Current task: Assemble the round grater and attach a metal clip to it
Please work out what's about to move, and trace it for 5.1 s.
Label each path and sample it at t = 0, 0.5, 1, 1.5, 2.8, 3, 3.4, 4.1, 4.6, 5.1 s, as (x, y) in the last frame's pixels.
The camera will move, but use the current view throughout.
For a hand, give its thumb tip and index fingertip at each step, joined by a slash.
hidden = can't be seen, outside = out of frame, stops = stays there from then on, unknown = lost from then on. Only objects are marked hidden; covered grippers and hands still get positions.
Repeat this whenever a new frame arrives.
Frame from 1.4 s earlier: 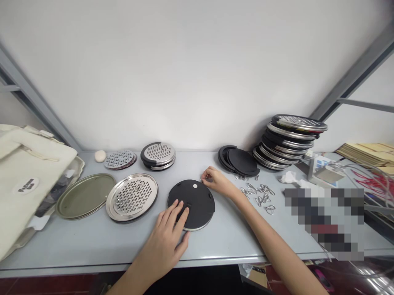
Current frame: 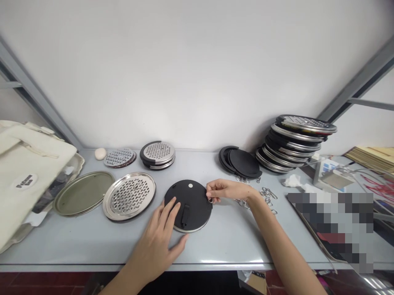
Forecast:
round grater with black back: (188, 205) (194, 207) (190, 209) (189, 210) (181, 212) stops
small metal clip: (209, 199) (208, 179) (201, 180) (206, 182) (200, 180) (202, 178) (204, 199) (203, 202) (205, 203) (205, 205)
left hand: (182, 232)/(182, 205) (181, 234)/(186, 216) (184, 233)/(188, 226) (183, 233)/(178, 204) (182, 234)/(175, 207) stops
right hand: (207, 195)/(213, 199) (208, 176)/(208, 178) (202, 175)/(201, 179) (205, 179)/(202, 180) (203, 176)/(202, 176) (203, 177)/(204, 176) (205, 198)/(205, 198) (205, 200)/(203, 201) (207, 207)/(201, 199) (207, 208)/(200, 198)

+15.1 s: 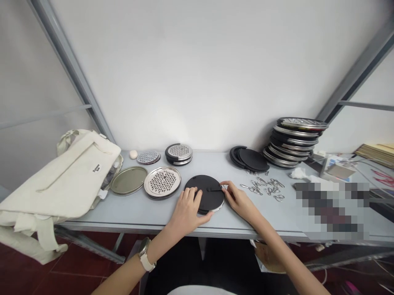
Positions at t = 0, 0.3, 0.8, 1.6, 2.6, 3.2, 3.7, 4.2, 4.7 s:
right hand: (224, 190)/(220, 186) (224, 189)/(222, 185) (225, 189)/(224, 192) (227, 188)/(222, 189) (227, 187)/(224, 188) (229, 187)/(226, 183) (229, 186)/(222, 183) (231, 186)/(226, 183) (230, 184)/(228, 183)

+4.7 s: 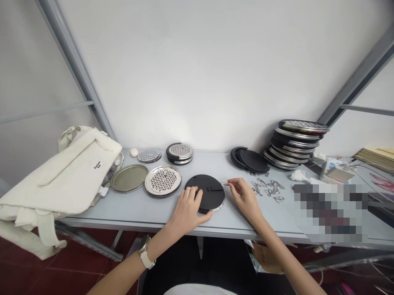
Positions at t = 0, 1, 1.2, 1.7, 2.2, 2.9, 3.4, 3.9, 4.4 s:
right hand: (231, 184)/(228, 183) (227, 190)/(218, 181) (227, 190)/(218, 182) stops

